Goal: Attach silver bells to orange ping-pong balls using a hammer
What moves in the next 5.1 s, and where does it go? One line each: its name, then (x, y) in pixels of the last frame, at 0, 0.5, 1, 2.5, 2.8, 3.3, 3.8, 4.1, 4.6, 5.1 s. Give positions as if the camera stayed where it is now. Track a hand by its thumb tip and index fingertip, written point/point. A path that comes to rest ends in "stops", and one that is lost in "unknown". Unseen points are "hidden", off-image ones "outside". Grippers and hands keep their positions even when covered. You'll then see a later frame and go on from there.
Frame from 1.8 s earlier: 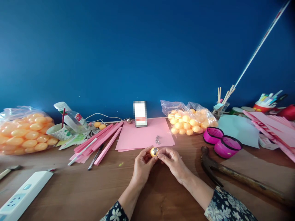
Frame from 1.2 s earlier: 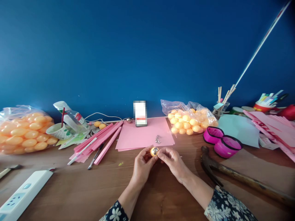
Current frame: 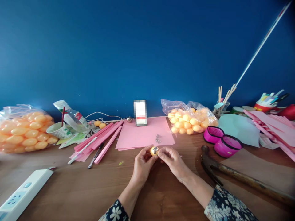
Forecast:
left hand: (157, 155)/(153, 146) (157, 155)/(153, 146) (157, 156)/(153, 146) (158, 155)/(154, 145) (155, 153)/(152, 145) (154, 151)/(152, 146) (152, 151)/(151, 144) (155, 153)/(151, 144) stops
right hand: (160, 152)/(159, 156) (160, 153)/(159, 156) (160, 153)/(159, 157) (160, 150)/(161, 152) (163, 147)/(163, 149) (165, 146)/(160, 144) (166, 145)/(165, 145) (165, 146)/(164, 148) (162, 150)/(162, 150) (162, 150)/(161, 152)

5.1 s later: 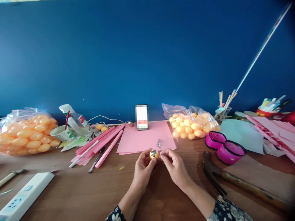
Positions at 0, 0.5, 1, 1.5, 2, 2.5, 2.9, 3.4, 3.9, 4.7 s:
right hand: (163, 155)/(162, 157) (160, 156)/(160, 158) (160, 157)/(160, 159) (160, 156)/(159, 159) (160, 157)/(159, 160) (159, 156)/(159, 160) (159, 157)/(159, 161) (159, 157)/(163, 159) (161, 157)/(161, 160) (166, 144)/(164, 146)

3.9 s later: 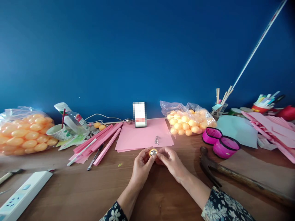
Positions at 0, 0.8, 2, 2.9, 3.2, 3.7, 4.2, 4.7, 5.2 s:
right hand: (158, 153)/(158, 156) (164, 140)/(162, 142) (160, 153)/(160, 154) (159, 153)/(159, 155) (159, 153)/(159, 156) (159, 153)/(158, 157) (159, 153)/(158, 158) (159, 154)/(158, 158) (158, 155)/(157, 158)

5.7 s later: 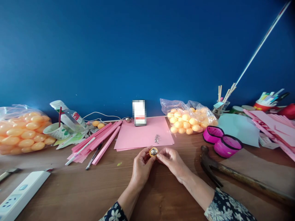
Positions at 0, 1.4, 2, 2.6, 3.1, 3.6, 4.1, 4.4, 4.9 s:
left hand: (156, 156)/(153, 148) (153, 153)/(149, 143) (154, 153)/(149, 144) (152, 152)/(149, 145) stops
right hand: (157, 154)/(159, 157) (159, 142)/(157, 142) (158, 150)/(157, 150) (159, 150)/(157, 150) (158, 149)/(158, 150) (157, 151)/(157, 153) stops

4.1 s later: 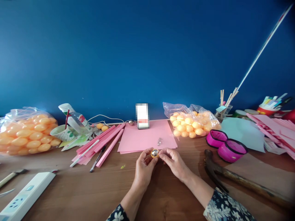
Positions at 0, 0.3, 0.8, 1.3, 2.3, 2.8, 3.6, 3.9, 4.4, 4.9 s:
orange ping-pong ball with silver bells: (155, 153) (155, 153) (155, 153) (154, 154) (154, 155) (153, 154) (155, 159) (154, 158) (155, 157) (149, 152)
claw hammer with wooden handle: (238, 178) (238, 178) (238, 178) (238, 178) (238, 178) (238, 178) (238, 178) (239, 180) (224, 197) (201, 186)
left hand: (158, 158)/(153, 149) (158, 157)/(153, 149) (157, 157)/(153, 150) (156, 158)/(154, 150) (157, 156)/(154, 150) (156, 155)/(153, 148) (158, 158)/(157, 152) (156, 157)/(156, 151) (156, 156)/(155, 150) (153, 154)/(147, 144)
right hand: (161, 154)/(160, 157) (161, 154)/(160, 157) (161, 154)/(159, 157) (159, 154)/(158, 157) (160, 155)/(159, 158) (160, 156)/(159, 159) (240, 186)/(235, 174) (236, 180)/(232, 173) (227, 202)/(217, 186) (197, 177)/(188, 171)

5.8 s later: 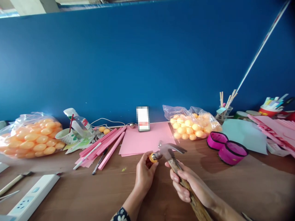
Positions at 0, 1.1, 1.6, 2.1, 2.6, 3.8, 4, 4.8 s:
claw hammer with wooden handle: (183, 180) (185, 177) stops

